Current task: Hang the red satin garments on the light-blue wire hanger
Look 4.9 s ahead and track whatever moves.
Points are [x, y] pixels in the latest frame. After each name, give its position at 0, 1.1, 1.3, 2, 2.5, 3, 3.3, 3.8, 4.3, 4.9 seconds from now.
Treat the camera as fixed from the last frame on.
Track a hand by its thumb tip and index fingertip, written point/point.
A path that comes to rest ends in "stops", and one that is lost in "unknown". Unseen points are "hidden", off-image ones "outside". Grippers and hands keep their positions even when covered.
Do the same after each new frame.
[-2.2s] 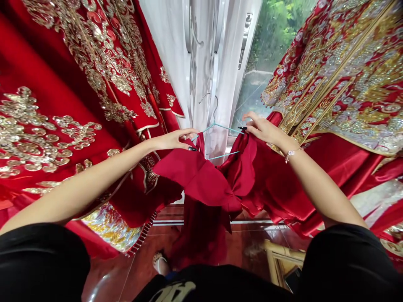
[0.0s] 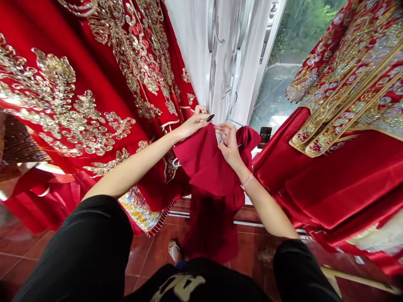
red satin dress: [214, 176] [214, 185] [216, 187] [223, 190] [221, 196] [218, 189] stops
left hand: [215, 120]/[207, 127] [202, 135]/[206, 119] [224, 148]/[229, 145] [251, 137]/[258, 133] [233, 166]/[240, 164] [191, 146]/[198, 124] [190, 146]/[194, 131] [188, 147]/[191, 132] [188, 145]/[193, 129] [177, 138]/[183, 133]
right hand: [217, 141]/[219, 117] [255, 138]/[251, 132] [265, 135]/[268, 125] [259, 132]/[264, 119] [264, 131]/[260, 121] [263, 150]/[256, 135] [261, 152]/[258, 139] [265, 155]/[261, 144] [270, 155]/[264, 147] [281, 171]/[289, 165]

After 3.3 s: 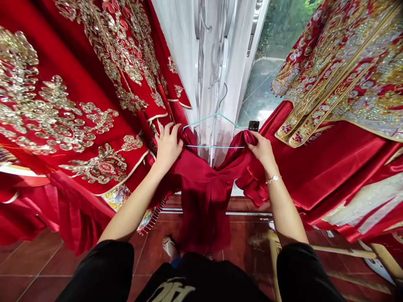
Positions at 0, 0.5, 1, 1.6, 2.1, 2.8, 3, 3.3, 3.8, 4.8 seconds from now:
red satin dress: [210, 185] [207, 185] [210, 185] [210, 184] [209, 208] [203, 216] [200, 218] [196, 218] [190, 228] [220, 203]
left hand: [179, 140]/[183, 124] [177, 141]/[179, 126] [178, 139]/[182, 123] [165, 132]/[172, 126] [163, 163]/[172, 164] [162, 190]/[167, 193] [164, 187]/[165, 188] [170, 194]/[171, 195] [206, 209]/[201, 209] [212, 190]/[211, 188]
right hand: [249, 144]/[246, 131] [253, 146]/[249, 136] [257, 146]/[252, 139] [267, 161]/[273, 155] [254, 200]/[249, 191] [248, 201]/[241, 196] [243, 204]/[237, 200] [235, 207]/[238, 197] [213, 208]/[219, 192] [244, 182]/[240, 176]

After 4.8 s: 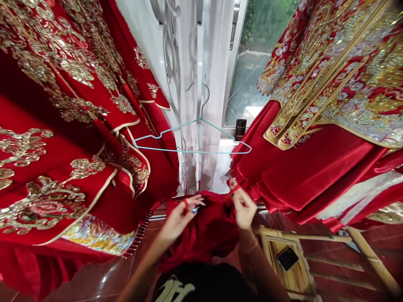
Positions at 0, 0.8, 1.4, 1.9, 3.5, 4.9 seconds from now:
red satin dress: [208, 225] [195, 219] [188, 211] [174, 220] [185, 213] [192, 212]
light-blue wire hanger: [199, 136] [199, 136] [198, 141] [182, 139] [199, 144] [199, 141]
left hand: [197, 211]/[197, 207] [131, 200]/[140, 187] [121, 169]/[117, 152] [126, 162]/[127, 145] [139, 142]/[144, 136] [135, 181]/[134, 179]
right hand: [233, 194]/[230, 188] [243, 154]/[244, 145] [242, 155]/[245, 146] [213, 185]/[210, 168] [249, 158]/[242, 152] [250, 179]/[264, 164]

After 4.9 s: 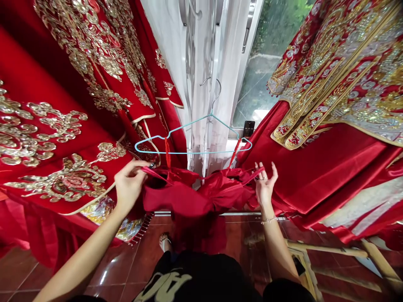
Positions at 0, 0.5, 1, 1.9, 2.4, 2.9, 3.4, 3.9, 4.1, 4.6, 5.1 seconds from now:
red satin dress: [198, 201] [202, 191] [199, 190] [198, 187] [195, 190] [198, 184] [204, 181] [202, 179] [206, 177] [200, 189] [200, 189]
left hand: [148, 167]/[148, 165] [129, 143]/[114, 141] [142, 131]/[132, 124] [152, 163]/[154, 165] [147, 160]/[144, 159] [195, 120]/[198, 119] [192, 130]/[196, 120] [194, 121]/[193, 126] [194, 120]/[193, 126] [193, 125]/[196, 122] [165, 167]/[160, 171]
right hand: [256, 176]/[271, 162] [254, 154]/[285, 125] [247, 148]/[240, 141] [253, 150]/[253, 139] [248, 142]/[238, 133] [252, 145]/[242, 135] [248, 152]/[249, 143] [252, 142]/[252, 138] [260, 131]/[258, 125] [233, 129]/[231, 113] [239, 152]/[243, 141]

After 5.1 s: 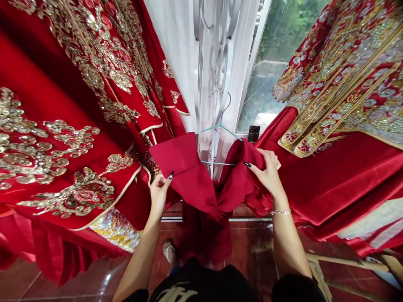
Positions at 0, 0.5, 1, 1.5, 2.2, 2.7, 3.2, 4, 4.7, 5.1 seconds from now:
left hand: [172, 176]/[167, 180] [173, 182]/[171, 181] [172, 183]/[163, 193] [162, 183]/[153, 177] [177, 149]/[191, 127] [170, 151]/[185, 132] [174, 152]/[175, 134] [172, 150]/[175, 133] [154, 138]/[165, 130] [148, 145]/[158, 138]
right hand: [248, 161]/[252, 149] [240, 146]/[233, 147] [242, 145]/[242, 142] [239, 146]/[241, 146] [242, 154]/[246, 135] [252, 159]/[248, 149] [251, 163]/[251, 152] [255, 158]/[254, 148] [269, 152]/[269, 154] [274, 171]/[278, 171]

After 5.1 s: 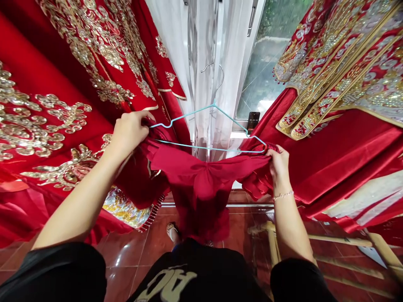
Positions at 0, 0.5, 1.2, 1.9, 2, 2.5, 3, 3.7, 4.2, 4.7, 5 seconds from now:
red satin dress: [203, 180] [207, 181] [215, 204] [210, 215] [211, 214] [210, 212] [210, 212] [212, 215] [213, 214] stops
left hand: [144, 126]/[154, 119] [146, 143]/[158, 134] [173, 194]/[184, 190] [169, 207]/[175, 208] [174, 205]/[179, 205] [177, 203]/[178, 200] [172, 200]/[178, 200] [171, 204]/[173, 204] [183, 198]/[195, 207] [219, 195]/[212, 200] [209, 193]/[205, 201]
right hand: [269, 152]/[272, 152] [272, 159]/[276, 159] unknown

